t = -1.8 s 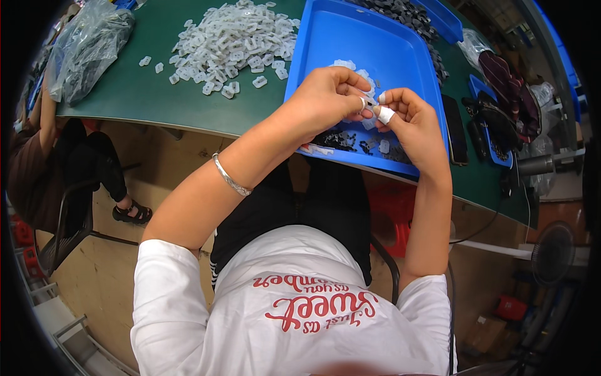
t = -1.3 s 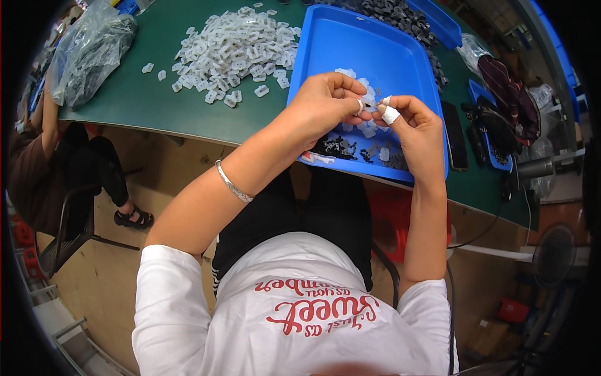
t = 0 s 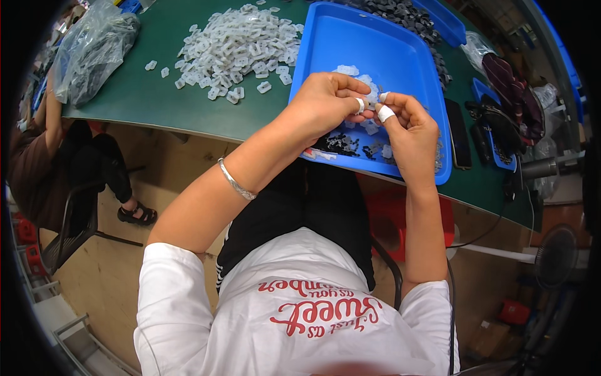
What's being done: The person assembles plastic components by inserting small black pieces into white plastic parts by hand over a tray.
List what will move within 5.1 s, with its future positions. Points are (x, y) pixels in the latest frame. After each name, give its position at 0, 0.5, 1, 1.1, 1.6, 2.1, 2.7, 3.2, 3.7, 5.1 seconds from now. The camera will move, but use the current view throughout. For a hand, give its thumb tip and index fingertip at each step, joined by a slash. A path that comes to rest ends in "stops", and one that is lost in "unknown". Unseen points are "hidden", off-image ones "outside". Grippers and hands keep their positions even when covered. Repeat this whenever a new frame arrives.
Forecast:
white plastic part: hidden hidden hidden hidden hidden hidden (358, 85) (363, 92) (367, 103) hidden
left hand: (366, 102)/(365, 93) (365, 103)/(366, 93) (226, 20)/(228, 7) (214, 25)/(219, 12) (336, 90)/(350, 78) (342, 81)/(345, 76) (353, 81)/(358, 77) (359, 93)/(363, 86) (359, 105)/(371, 93) (366, 98)/(368, 92)
right hand: (383, 108)/(382, 100) (379, 109)/(378, 100) (388, 106)/(386, 99) (392, 102)/(388, 96) (345, 136)/(339, 125) (343, 130)/(342, 129) (381, 96)/(383, 85) (374, 100)/(382, 89) (372, 106)/(383, 94) (398, 90)/(391, 79)

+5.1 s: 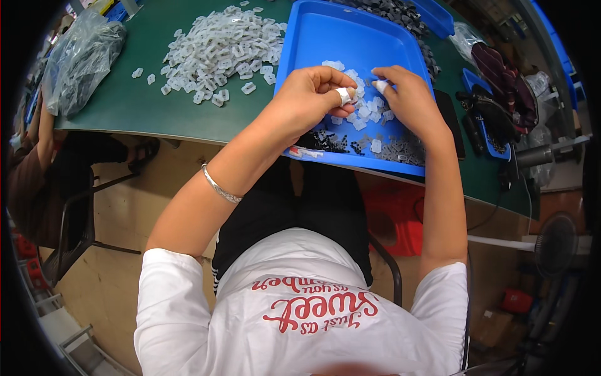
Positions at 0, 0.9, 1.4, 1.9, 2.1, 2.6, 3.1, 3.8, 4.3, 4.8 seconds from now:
white plastic part: hidden (353, 96) (355, 92) (356, 98) (358, 97) (355, 92) (342, 75) hidden hidden hidden
left hand: (352, 93)/(354, 87) (350, 95)/(351, 91) (348, 93)/(349, 83) (350, 98)/(354, 90) (350, 98)/(356, 90) (349, 95)/(353, 84) (340, 74)/(343, 64) (309, 76)/(313, 63) (317, 86)/(323, 83) (324, 58)/(327, 60)
right hand: (386, 84)/(378, 73) (391, 77)/(383, 72) (365, 102)/(365, 95) (367, 101)/(370, 92) (368, 98)/(372, 89) (366, 98)/(363, 95) (382, 92)/(376, 88) (367, 108)/(366, 102) (335, 119)/(329, 114) (330, 119)/(329, 115)

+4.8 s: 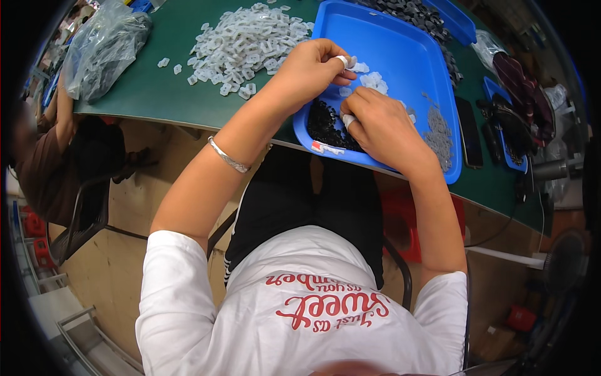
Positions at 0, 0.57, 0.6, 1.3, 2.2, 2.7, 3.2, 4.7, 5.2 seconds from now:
white plastic part: (351, 62) (345, 74) (346, 74) (363, 83) (375, 78) (378, 88) (370, 82) (379, 93) (379, 91)
small black insert: hidden hidden hidden (364, 91) (376, 85) (379, 91) hidden (378, 96) (377, 97)
left hand: (351, 59)/(353, 61) (342, 78)/(347, 65) (342, 79)/(348, 66) (358, 87)/(361, 74) (372, 79)/(373, 77) (373, 91)/(377, 87) (373, 81)/(372, 86) (373, 94)/(371, 85) (372, 91)/(372, 86)
right hand: (354, 119)/(353, 114) (359, 115)/(353, 108) (359, 115)/(353, 107) (383, 92)/(379, 77) (386, 86)/(393, 76) (387, 89)/(399, 79) (407, 103)/(404, 97) (390, 94)/(384, 94) (387, 98)/(384, 96)

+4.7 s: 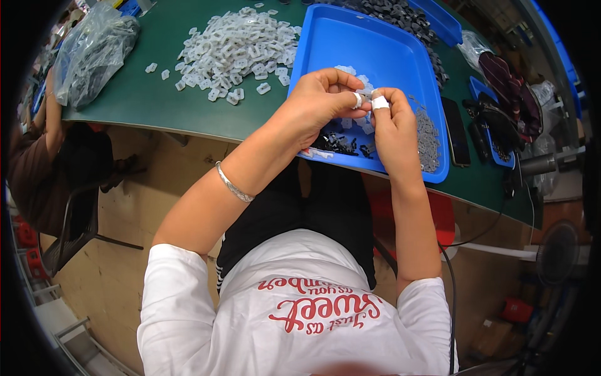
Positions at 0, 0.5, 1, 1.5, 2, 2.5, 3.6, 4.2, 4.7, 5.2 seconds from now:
white plastic part: (366, 96) (366, 94) (365, 97) (363, 97) (365, 96) (357, 83) hidden hidden hidden hidden
white plastic part: hidden hidden hidden hidden hidden hidden hidden (349, 82) (355, 94) (357, 96)
left hand: (360, 97)/(359, 88) (360, 94)/(359, 89) (357, 97)/(362, 86) (360, 95)/(365, 87) (358, 94)/(363, 87) (349, 82)/(353, 73) (328, 93)/(332, 87) (347, 89)/(346, 77) (350, 96)/(357, 87) (353, 94)/(355, 84)
right hand: (377, 97)/(372, 97) (375, 101)/(372, 99) (373, 106)/(371, 111) (376, 103)/(373, 108) (371, 98)/(369, 99) (373, 102)/(368, 102) (350, 130)/(350, 123) (354, 118)/(351, 117) (369, 103)/(366, 95) (371, 99)/(375, 93)

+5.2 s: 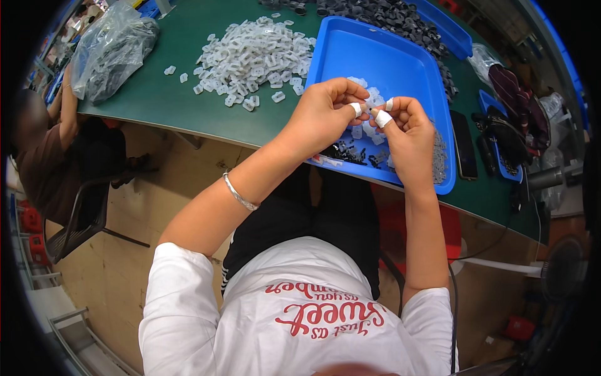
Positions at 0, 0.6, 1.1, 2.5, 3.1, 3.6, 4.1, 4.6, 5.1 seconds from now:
white plastic part: (367, 107) (367, 108) (365, 108) (373, 119) hidden hidden hidden (368, 110) (373, 117)
left hand: (363, 105)/(366, 96) (361, 109)/(369, 102) (361, 107)/(370, 100) (369, 119)/(376, 111) (371, 121)/(382, 117) (371, 123)/(380, 117) (369, 124)/(378, 120) (359, 114)/(370, 101) (364, 118)/(373, 108)
right hand: (380, 111)/(384, 105) (379, 113)/(381, 104) (379, 115)/(388, 109) (415, 155)/(416, 152) (423, 140)/(418, 132) (403, 101)/(399, 95) (391, 116)/(393, 114) (385, 112)/(384, 111) (383, 120)/(381, 124)

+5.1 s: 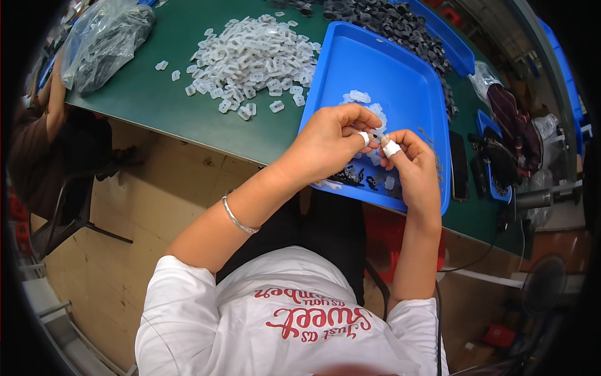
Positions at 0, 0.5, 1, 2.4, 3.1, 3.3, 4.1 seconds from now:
left hand: (365, 136)/(375, 126) (370, 137)/(376, 128) (366, 132)/(374, 121) (345, 130)/(351, 125) (361, 128)/(364, 117) (363, 128)/(365, 113) (368, 118)/(371, 114)
right hand: (385, 140)/(382, 143) (381, 139)/(379, 142) (384, 137)/(379, 138) (384, 125)/(382, 114) (383, 124)/(378, 120) (381, 125)/(376, 121) (387, 123)/(384, 119)

